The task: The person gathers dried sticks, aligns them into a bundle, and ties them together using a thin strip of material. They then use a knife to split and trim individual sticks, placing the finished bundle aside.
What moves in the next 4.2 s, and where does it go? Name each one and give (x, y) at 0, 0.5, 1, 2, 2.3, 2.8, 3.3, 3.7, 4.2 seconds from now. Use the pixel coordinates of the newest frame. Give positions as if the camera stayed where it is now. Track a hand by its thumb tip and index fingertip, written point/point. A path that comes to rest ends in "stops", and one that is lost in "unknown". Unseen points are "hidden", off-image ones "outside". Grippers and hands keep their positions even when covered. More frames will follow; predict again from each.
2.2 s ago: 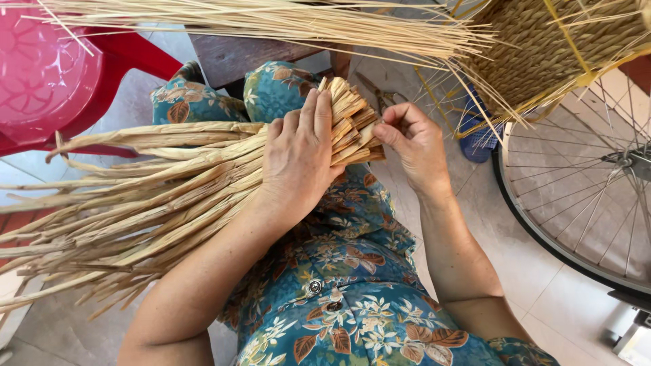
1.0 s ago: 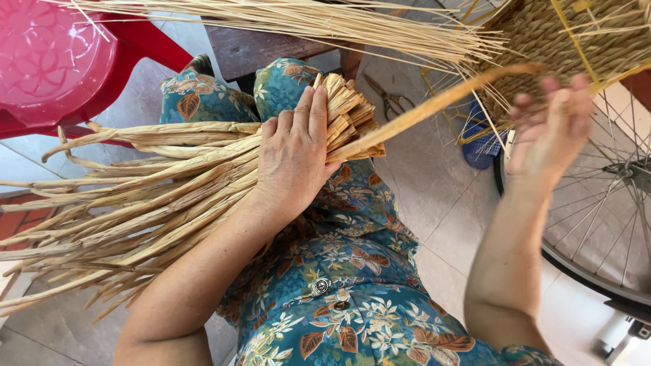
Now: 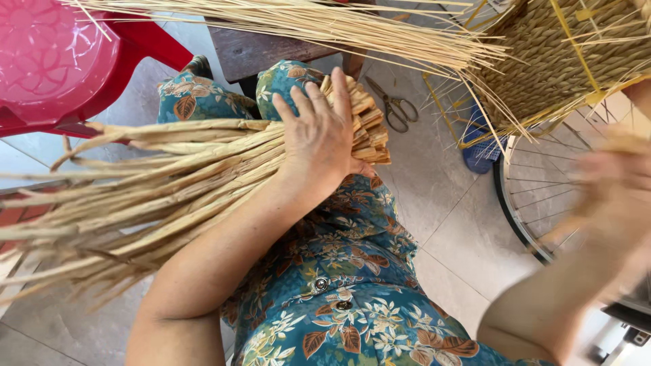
bundle of thick dried stalks: (198, 185) (213, 170) (200, 165) (187, 190) (191, 207) (194, 199) (196, 200) (218, 198) (206, 206)
flat dried tying strip: (580, 219) (348, 70) (257, 48) (289, 97) (281, 99) (289, 121) (290, 121) (316, 108) (293, 116)
left hand: (368, 173)/(332, 67) (351, 181)/(326, 89) (341, 155)/(305, 68) (293, 165)/(272, 98) (259, 101)/(239, 67) (257, 107)/(254, 106) (246, 86)/(269, 91) (301, 131)/(314, 132) (236, 108)/(249, 121)
right hand: (581, 161)/(592, 146) (362, 121)/(349, 96) (351, 121)/(347, 91) (275, 81)/(278, 80) (267, 82)/(274, 87) (268, 59)/(255, 54) (271, 23)/(264, 21) (263, 22)/(255, 34) (261, 42)/(253, 52)

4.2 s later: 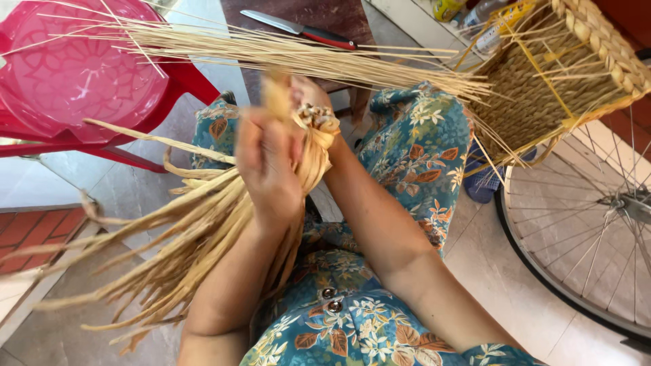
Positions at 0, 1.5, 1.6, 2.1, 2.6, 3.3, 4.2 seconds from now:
bundle of thick dried stalks: (234, 208) (217, 204) (215, 206) (221, 205) (243, 220) (259, 233) (259, 231)
flat dried tying strip: (315, 132) (311, 129) (311, 134) (312, 134) (301, 126) (325, 137) hidden
left hand: (275, 119)/(284, 131) (303, 130)/(309, 122) (300, 136)/(309, 127) (308, 143)/(308, 125) (312, 164)/(268, 75) (324, 141)/(322, 127) (331, 154)/(325, 149)
right hand: (288, 70)/(280, 78) (321, 149)/(329, 148) (321, 145)/(328, 144) (314, 152)/(320, 149) (329, 154)/(338, 150) (337, 153)/(341, 145) (322, 166)/(326, 141)

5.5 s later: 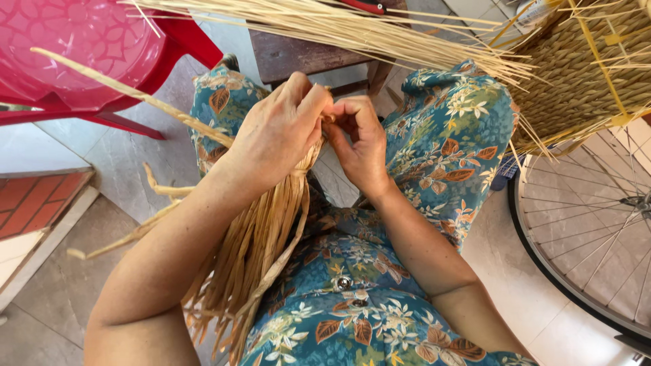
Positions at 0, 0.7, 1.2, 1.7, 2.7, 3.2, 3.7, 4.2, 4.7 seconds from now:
bundle of thick dried stalks: (264, 219) (268, 221) (268, 221) (269, 220) (270, 219) (266, 210) (335, 64) (404, 11) (566, 28)
left hand: (319, 122)/(323, 105) (326, 129)/(322, 109) (332, 132)/(331, 117) (326, 136)/(325, 131) (316, 137)/(314, 127) (315, 201)/(264, 129) unknown
right hand: (324, 123)/(333, 111) (327, 119)/(338, 112) (329, 117)/(345, 116) (332, 131)/(344, 127) (344, 119)/(346, 118) (360, 120)/(356, 107) (346, 114)/(343, 54) (434, 57)/(421, 21) (465, 140)/(510, 82)

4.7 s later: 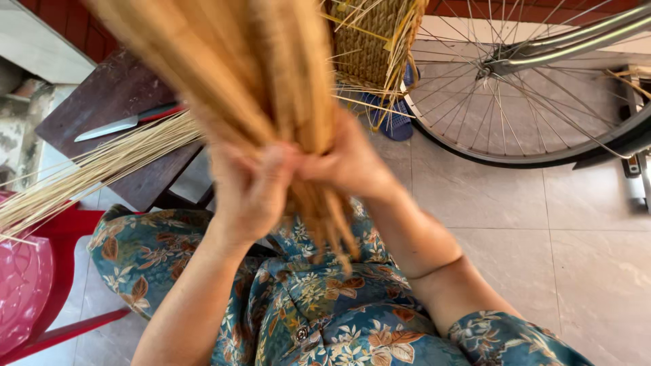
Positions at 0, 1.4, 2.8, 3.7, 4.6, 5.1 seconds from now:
bundle of thick dried stalks: (254, 61) (220, 91) (208, 106) outside (381, 38) (381, 38)
woven basket with yellow frame: (371, 41) (381, 48) (402, 54) (351, 57) stops
left hand: (285, 148)/(206, 67) (250, 134)/(245, 105) (252, 161)/(252, 125) (432, 102)/(388, 33) (183, 134)/(158, 102) (202, 149)/(164, 110)
right hand: (285, 160)/(288, 95) (444, 38)/(435, 46) (467, 46)/(460, 48) (444, 81)/outside (371, 100)/(365, 93) (268, 72)/(271, 61)

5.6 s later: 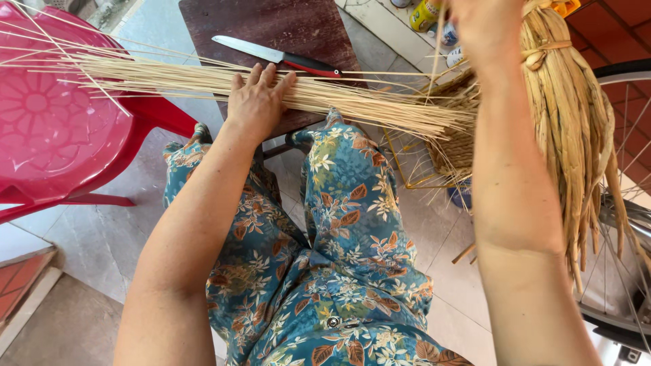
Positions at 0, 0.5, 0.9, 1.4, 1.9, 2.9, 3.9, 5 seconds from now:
metal scissors: (395, 152) (395, 152) (395, 152) (395, 152) (395, 152) (388, 152) (389, 158) (451, 227)
single thin pale stick: (437, 46) (419, 76) (400, 106) (303, 204) (289, 195) (283, 192) (286, 194) (273, 211)
left hand: (280, 101)/(292, 70) (304, 45)/(297, 10) (345, 155)/(338, 97) (276, 256)/(274, 219) (281, 202)/(291, 195) (277, 198)/(287, 193) (280, 199)/(289, 191) (264, 217)/(277, 210)
right hand: (434, 5)/(427, 2) (530, 29)/(520, 28) (548, 48)/(528, 50) (375, 139)/(362, 134) (390, 176)/(389, 169) (375, 167)/(390, 158) (372, 170)/(395, 147) (425, 253)/(419, 211)

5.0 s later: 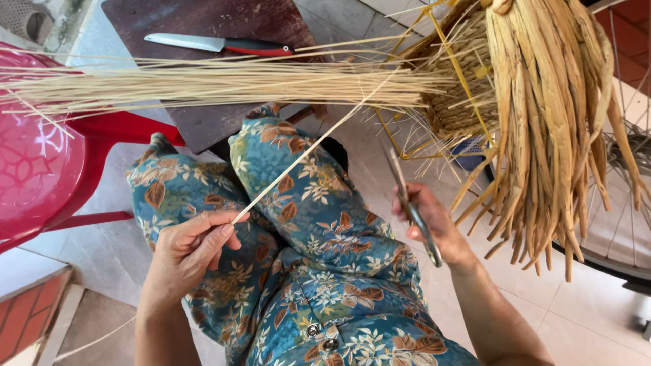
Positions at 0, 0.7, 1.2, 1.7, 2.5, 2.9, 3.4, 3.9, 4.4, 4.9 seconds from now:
metal scissors: (411, 208) (435, 174) (463, 52) (454, 33) (413, 27) (404, 56) stops
knife with black and red handle: (222, 45) (222, 45) (222, 45) (222, 45) (222, 45) (222, 45) (213, 12) (136, 222) (127, 71) (78, 163)
single thin pale stick: (236, 220) (227, 238) (206, 222) (201, 221) (180, 222) (117, 232) outside (41, 236) (187, 188) (96, 337)
left hand: (227, 228)/(241, 218) (218, 245)/(230, 234) (202, 231)/(209, 219) (198, 230)/(202, 217) (179, 231)/(182, 223) (119, 242)/(123, 226) outside unknown
right hand: (402, 234)/(395, 189) (418, 185)/(433, 147) (465, 76)/(482, 44) (455, 55)/(482, 26) (421, 40)/(424, 18) (248, 46)/(243, 33) (234, 37)/(237, 14) (117, 331)/(105, 323) (118, 134)/(106, 130) (86, 223)/(76, 206)

